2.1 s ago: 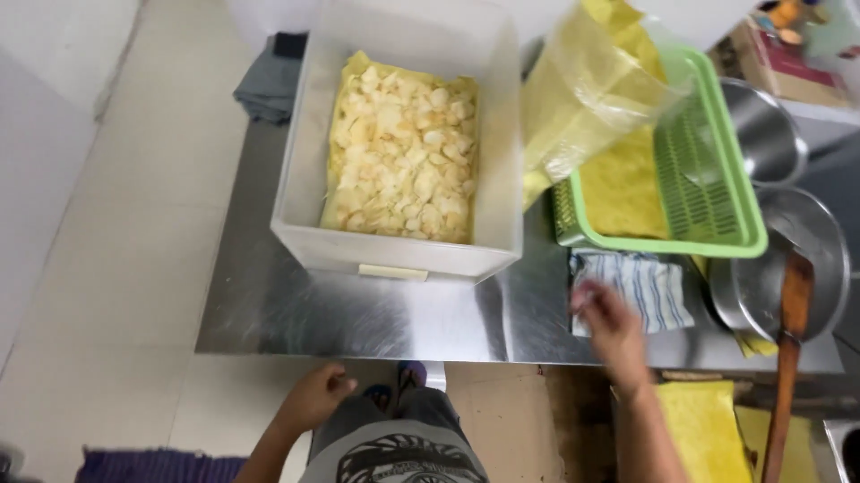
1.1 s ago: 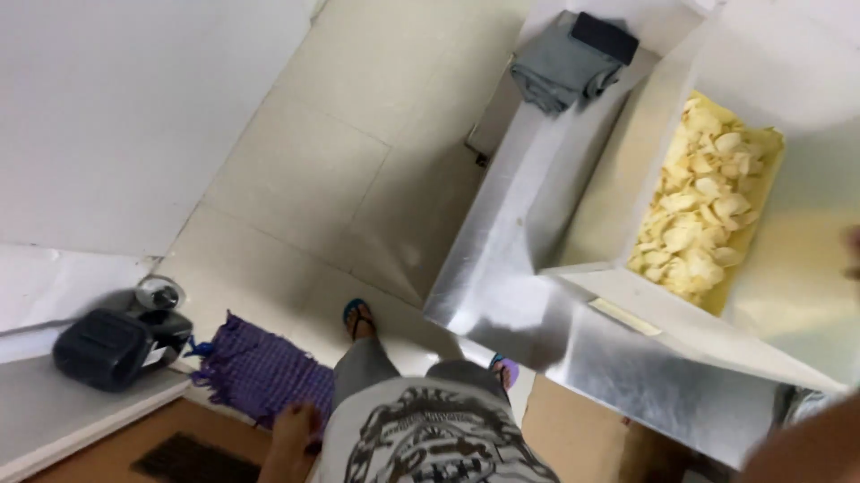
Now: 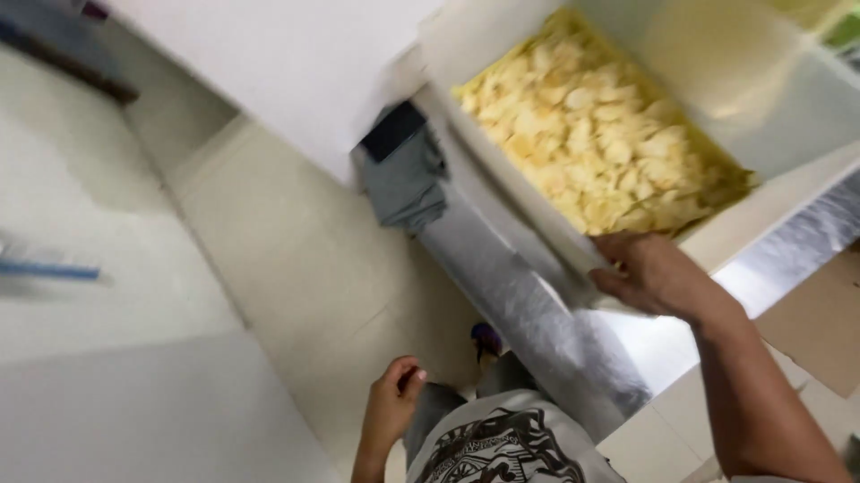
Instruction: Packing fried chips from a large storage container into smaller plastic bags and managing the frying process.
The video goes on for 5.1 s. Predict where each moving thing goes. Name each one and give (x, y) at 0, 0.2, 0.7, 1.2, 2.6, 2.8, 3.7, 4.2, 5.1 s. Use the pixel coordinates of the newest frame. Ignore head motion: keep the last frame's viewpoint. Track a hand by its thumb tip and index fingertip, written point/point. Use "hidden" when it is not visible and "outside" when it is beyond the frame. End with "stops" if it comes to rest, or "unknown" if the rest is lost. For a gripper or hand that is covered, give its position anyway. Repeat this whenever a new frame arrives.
clear plastic bag with yellow paper lining: (732, 38) (732, 38) (732, 38) (732, 38) outside outside outside stops
large translucent storage container: (618, 134) (618, 134) (618, 134) (618, 134) (618, 134) (618, 134) (618, 134) (592, 116) (599, 81)
left hand: (421, 369)/(419, 358) (421, 261)/(424, 252) (504, 86)/(511, 82) (517, 99)/(512, 96) outside outside outside outside (596, 78)/(583, 63)
right hand: (590, 271)/(603, 272) (589, 278)/(587, 258) (631, 168)/(636, 152) outside outside outside outside (815, 147)/outside (634, 109)/(658, 128)

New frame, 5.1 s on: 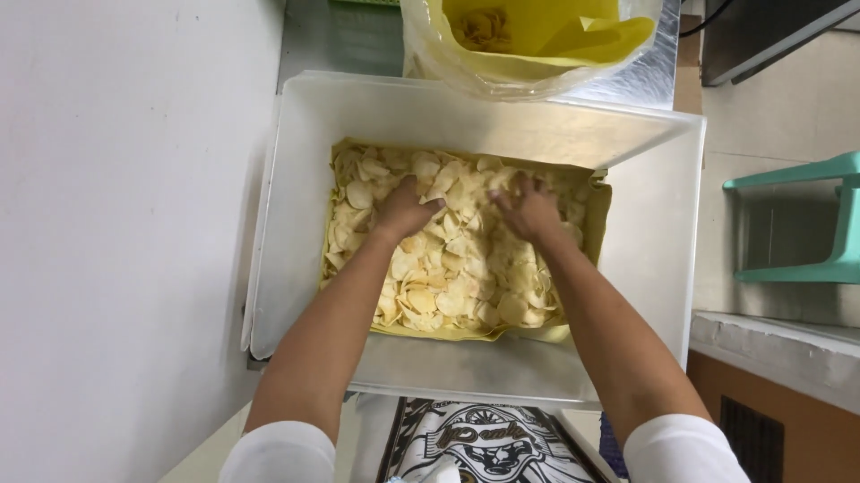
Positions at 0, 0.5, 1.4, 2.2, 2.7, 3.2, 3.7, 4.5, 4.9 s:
handful of fried chips: (465, 201) (461, 191) (461, 190) (560, 65) outside hidden hidden hidden hidden
handful of fried chips: hidden hidden hidden hidden hidden hidden (479, 256) (477, 253) (468, 240)
left hand: (441, 197)/(411, 174) (477, 217)/(430, 174) (480, 222)/(455, 168) (540, 148)/outside (516, 23)/outside outside (445, 224)/(417, 212) (472, 220)/(426, 216) (464, 212)/(445, 213)
right hand: (489, 192)/(512, 180) (447, 189)/(474, 175) (449, 199)/(472, 177) (514, 150)/(555, 25) (537, 9)/outside (545, 81)/(538, 78) (526, 213)/(550, 197) (497, 213)/(517, 224) (472, 219)/(490, 217)

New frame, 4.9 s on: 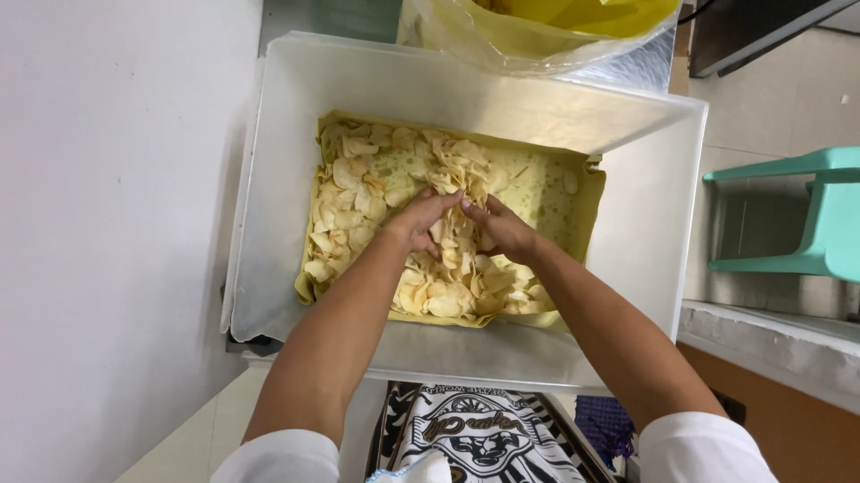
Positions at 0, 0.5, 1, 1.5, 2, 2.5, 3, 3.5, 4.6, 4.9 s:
handful of fried chips: (460, 221) (500, 173) hidden hidden hidden hidden hidden hidden hidden hidden
handful of fried chips: hidden hidden hidden hidden (467, 268) (459, 271) (450, 257) (467, 198) hidden hidden
left hand: (457, 192)/(436, 193) (503, 164)/(463, 131) unknown
right hand: (466, 199)/(482, 198) (480, 187)/(502, 150) unknown

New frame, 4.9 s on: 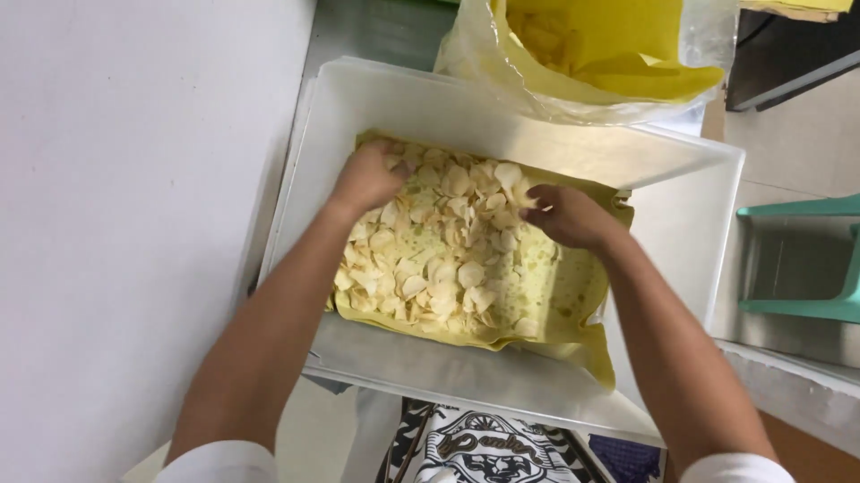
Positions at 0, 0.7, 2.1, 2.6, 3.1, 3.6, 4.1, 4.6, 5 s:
handful of fried chips: (464, 199) (444, 206) (478, 189) (667, 94) hidden hidden hidden hidden hidden
handful of fried chips: hidden hidden (431, 300) (431, 300) (431, 300) (431, 300) (428, 281) (435, 276) (458, 264)
left hand: (415, 164)/(396, 149) (427, 191)/(400, 178) (497, 193)/(451, 154) unknown
right hand: (525, 215)/(526, 198) (460, 195)/(476, 180) (485, 212)/(526, 156) (707, 6)/outside (654, 30)/(640, 23) (542, 266)/(551, 264) (470, 264)/(482, 284) (467, 252)/(486, 259) (476, 230)/(497, 235)

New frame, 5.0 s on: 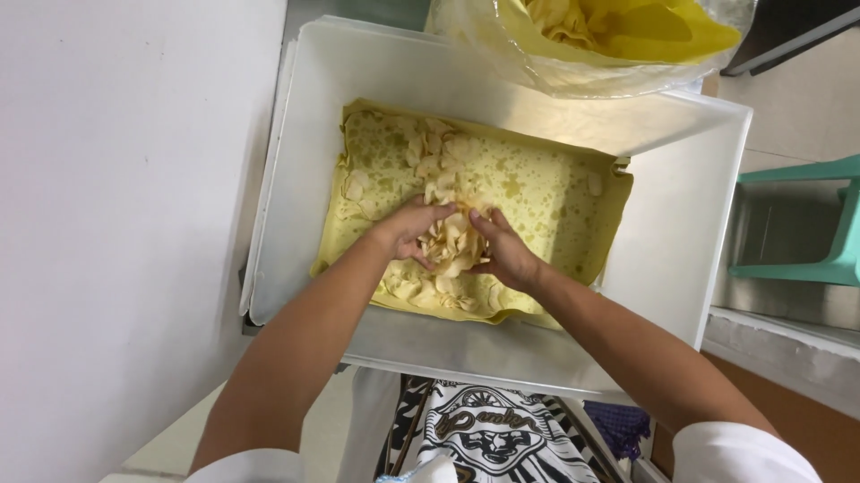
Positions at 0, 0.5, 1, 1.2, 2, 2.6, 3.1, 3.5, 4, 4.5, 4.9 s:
clear plastic bag with yellow paper lining: (591, 43) (591, 43) (591, 43) (591, 43) outside outside outside (586, 8) stops
handful of fried chips: (453, 241) (547, 124) outside (586, 17) hidden hidden hidden hidden hidden hidden hidden
handful of fried chips: hidden hidden (442, 220) (442, 220) (442, 220) (442, 220) (442, 220) (442, 220) (436, 197) (419, 215) (413, 240)
left hand: (454, 203)/(430, 200) (533, 109)/(509, 62) outside outside outside outside outside/(548, 3) (408, 108)/(399, 90) (409, 144)/(391, 134) (417, 133)/(414, 143) (383, 192)/(360, 195)
right hand: (470, 206)/(492, 210) (577, 153)/(586, 72) outside outside outside outside unknown

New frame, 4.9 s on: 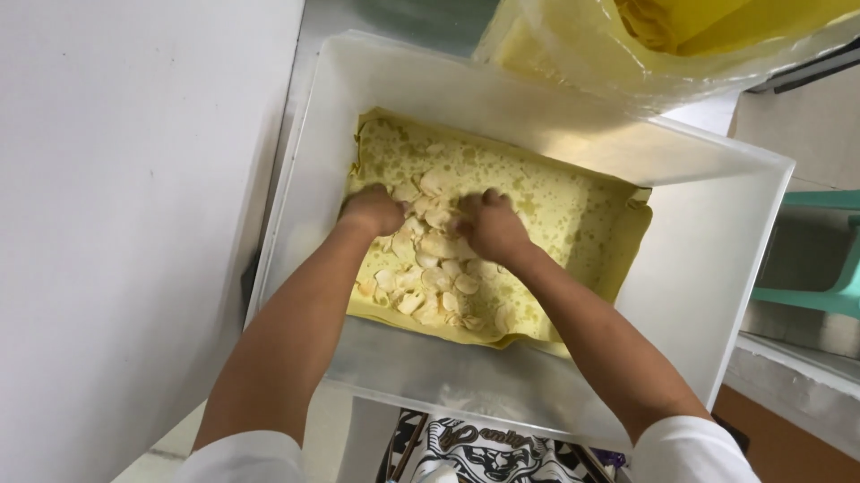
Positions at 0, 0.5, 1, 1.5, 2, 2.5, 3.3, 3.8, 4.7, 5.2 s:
handful of fried chips: (433, 255) (432, 281) (443, 290) (457, 273) (566, 233) (749, 83) hidden hidden hidden hidden
small handful of chip pieces: hidden hidden hidden hidden (447, 271) (447, 271) (447, 271) (430, 278) (463, 290) (459, 294)
left hand: (406, 203)/(380, 201) (448, 214)/(432, 211) (457, 234)/(419, 237) (462, 227)/(448, 230) (560, 165)/(556, 140) outside (422, 181)/(405, 168) (395, 195)/(379, 189) (445, 244)/(422, 244) (455, 237)/(445, 244)
right hand: (461, 221)/(467, 201) (440, 257)/(436, 238) (459, 269)/(478, 257) (455, 254)/(472, 234) (523, 210)/(578, 134) outside (484, 214)/(499, 210) (413, 239)/(409, 203) (516, 279)/(529, 270) (462, 258)/(475, 254)

